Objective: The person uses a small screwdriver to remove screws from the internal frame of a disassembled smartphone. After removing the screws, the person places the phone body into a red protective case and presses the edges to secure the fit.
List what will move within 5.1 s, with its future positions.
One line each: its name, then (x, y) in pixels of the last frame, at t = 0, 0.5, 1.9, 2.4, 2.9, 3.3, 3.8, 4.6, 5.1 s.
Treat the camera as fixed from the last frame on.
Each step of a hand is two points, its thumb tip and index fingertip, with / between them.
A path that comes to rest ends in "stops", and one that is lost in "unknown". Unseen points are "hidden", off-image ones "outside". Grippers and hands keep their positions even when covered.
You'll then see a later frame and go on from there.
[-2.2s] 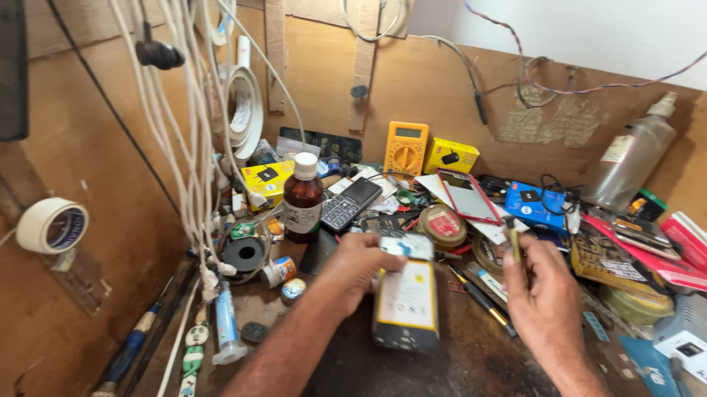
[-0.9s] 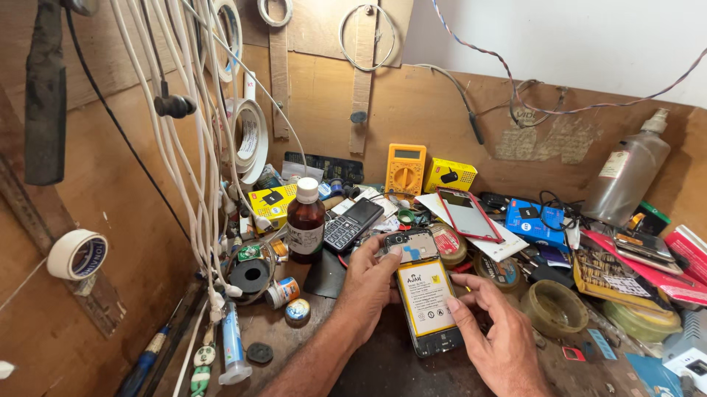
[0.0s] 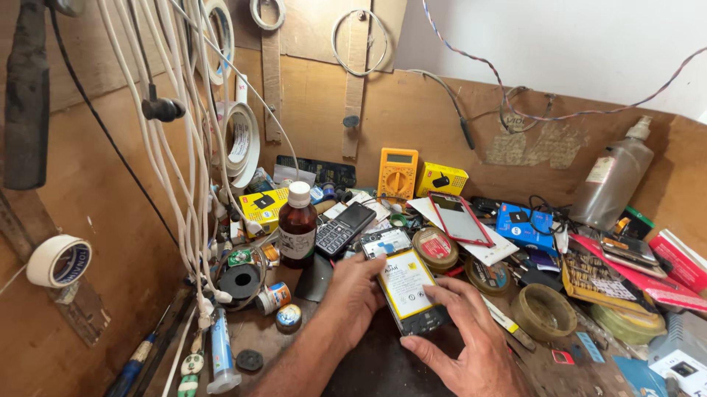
smartphone body with black screen and yellow-edged battery: (404, 282) (393, 308) (391, 324) (391, 324) (391, 324) (391, 324) (391, 324) (387, 303) (394, 280)
red phone back cover: (460, 219) (462, 217) (449, 246) (417, 258) (434, 265) (437, 269) (463, 256) (465, 256) (448, 257)
left hand: (383, 256)/(390, 254) (403, 274)/(367, 255) (379, 255)/(371, 256) (393, 255)/(397, 256) (407, 259)/(409, 258) (412, 261)/(412, 261) (411, 303)/(366, 269) (395, 282)/(387, 274) (357, 230)/(390, 241)
right hand: (408, 341)/(430, 290) (448, 248)/(481, 227) (446, 282)/(501, 242) (432, 298)/(467, 258) (495, 263)/(436, 264) (485, 265)/(427, 273) (497, 261)/(441, 262) (496, 265)/(447, 260) (460, 275)/(443, 260)

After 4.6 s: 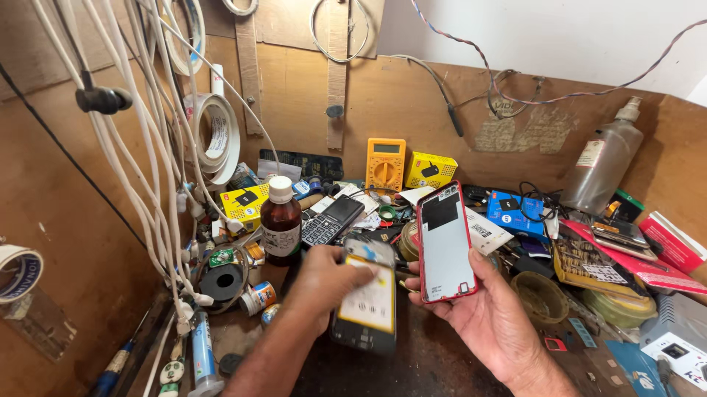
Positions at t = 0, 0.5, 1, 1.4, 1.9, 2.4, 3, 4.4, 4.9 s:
smartphone body with black screen and yellow-edged battery: (367, 296) (372, 272) (347, 269) (340, 264) (340, 268) (339, 270) (340, 261) (352, 258) (349, 263)
red phone back cover: (445, 243) (429, 244) (378, 258) (371, 258) (365, 259) (360, 262) (350, 254) (356, 254) (351, 259)
left hand: (376, 272)/(368, 265) (334, 221)/(370, 231) (309, 224)/(361, 222) (305, 222)/(359, 221) (307, 220)/(357, 219) (307, 220)/(356, 218) (346, 249)/(349, 228) (361, 247)/(358, 232) (360, 242)/(352, 232)
right hand: (476, 250)/(428, 248) (441, 263)/(424, 247) (361, 290)/(405, 243) (353, 290)/(400, 244) (347, 295)/(376, 247) (347, 294)/(371, 249) (365, 304)/(367, 258) (400, 269)/(385, 282) (398, 272)/(386, 288)

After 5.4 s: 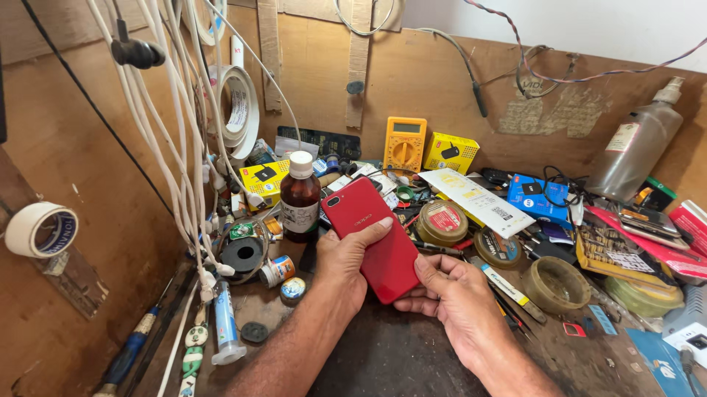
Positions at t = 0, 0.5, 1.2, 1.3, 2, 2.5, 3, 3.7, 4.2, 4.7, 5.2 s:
smartphone body with black screen and yellow-edged battery: (373, 241) (389, 243) (401, 248) (401, 249) (389, 245) (399, 239) (394, 250) (383, 252) (398, 261) (406, 256) (418, 238)
red phone back cover: (373, 239) (389, 241) (398, 250) (398, 251) (385, 247) (398, 240) (400, 246) (391, 243) (401, 253) (408, 250) (418, 232)
left hand: (386, 222)/(373, 212) (389, 212)/(381, 202) (362, 195)/(370, 200) (363, 194)/(368, 196) (354, 196)/(359, 192) (340, 181)/(360, 186) (373, 207)/(375, 194) (352, 195)/(356, 190) (366, 200)/(375, 192) (375, 197)/(380, 188) (394, 208)/(393, 189)
right hand: (422, 258)/(409, 269) (428, 253)/(422, 253) (408, 248)/(418, 247) (408, 249)/(416, 249) (400, 248)/(408, 251) (408, 264)/(415, 242) (417, 266)/(418, 235) (402, 266)/(408, 237) (386, 214)/(398, 212) (385, 194)/(392, 194) (421, 204)/(418, 187)

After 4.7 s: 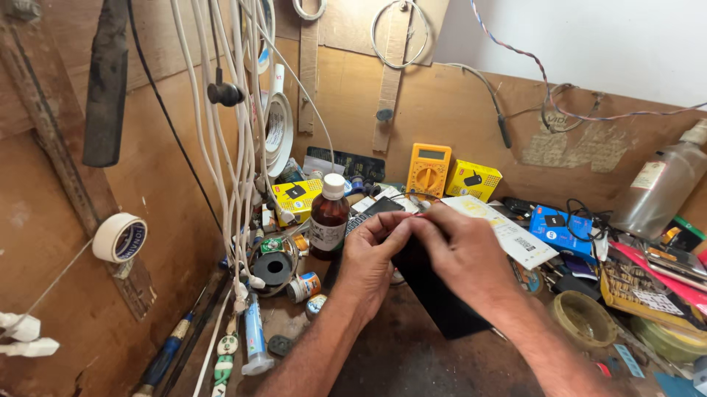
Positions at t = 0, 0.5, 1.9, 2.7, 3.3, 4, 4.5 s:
smartphone body with black screen and yellow-edged battery: (435, 281) (448, 264) (410, 273) (408, 275) (418, 264) (443, 249) (426, 248)
red phone back cover: (437, 276) (448, 259) (415, 268) (413, 270) (425, 258) (448, 252) (431, 249)
left hand: (407, 223)/(412, 214) (425, 234)/(424, 216) (377, 216)/(389, 228) (375, 216)/(386, 230) (383, 222)/(389, 219) (435, 259)/(440, 250) (425, 265)/(429, 236)
right hand: (418, 221)/(424, 221) (452, 232)/(450, 216) (427, 285)/(421, 248) (429, 283)/(420, 246) (430, 281)/(446, 232) (527, 264)/(525, 267) (487, 320)/(500, 311)

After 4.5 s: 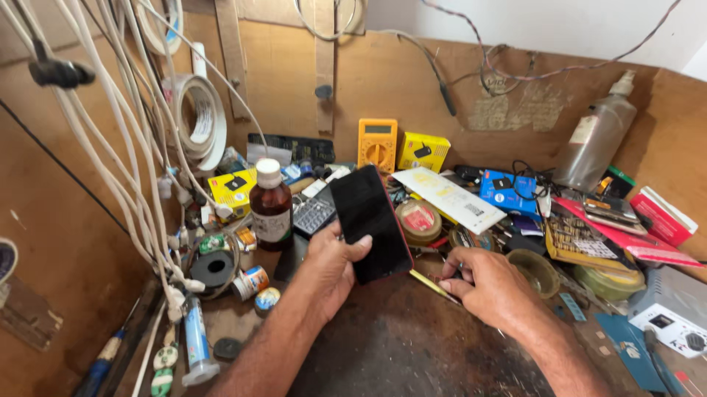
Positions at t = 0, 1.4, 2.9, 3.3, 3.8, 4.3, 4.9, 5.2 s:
smartphone body with black screen and yellow-edged battery: (371, 224) (358, 228) (344, 224) (342, 225) (367, 247) (351, 258) (363, 255) (362, 257)
red phone back cover: (376, 224) (362, 228) (349, 222) (347, 222) (372, 243) (359, 250) (370, 248) (368, 250)
left hand: (371, 241)/(373, 210) (350, 215)/(356, 204) (338, 213)/(338, 200) (334, 212)/(338, 203) (339, 194)/(335, 189) (326, 194)/(326, 203) (339, 198)/(347, 193) (341, 198)/(349, 199)
right hand: (439, 287)/(451, 276) (410, 263)/(412, 261) (384, 280)/(385, 260) (383, 279)/(380, 256) (387, 268)/(392, 241) (363, 262)/(365, 231) (371, 252)/(382, 237) (362, 246)/(380, 238)

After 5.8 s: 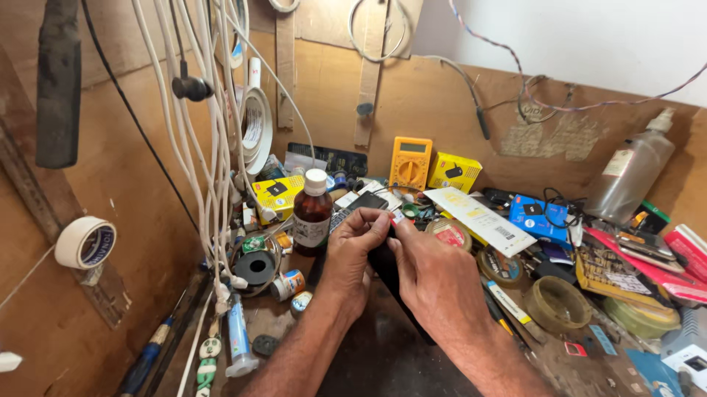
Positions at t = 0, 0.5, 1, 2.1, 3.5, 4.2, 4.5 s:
smartphone body with black screen and yellow-edged battery: (395, 276) (406, 280) (411, 270) (433, 245) (412, 265) (408, 271) (409, 271)
red phone back cover: (399, 271) (410, 273) (418, 262) (432, 247) (412, 265) (406, 273) (407, 273)
left hand: (384, 217)/(386, 219) (388, 217)/(392, 222) (381, 210)/(388, 212) (429, 259)/(426, 245) (376, 209)/(418, 217) (397, 211)/(396, 205) (392, 212)/(390, 209)
right hand: (394, 245)/(399, 231) (397, 242)/(400, 223) (419, 280)/(430, 250) (459, 235)/(454, 226) (440, 276)/(417, 285) (433, 273)/(432, 264) (426, 260)/(428, 268)

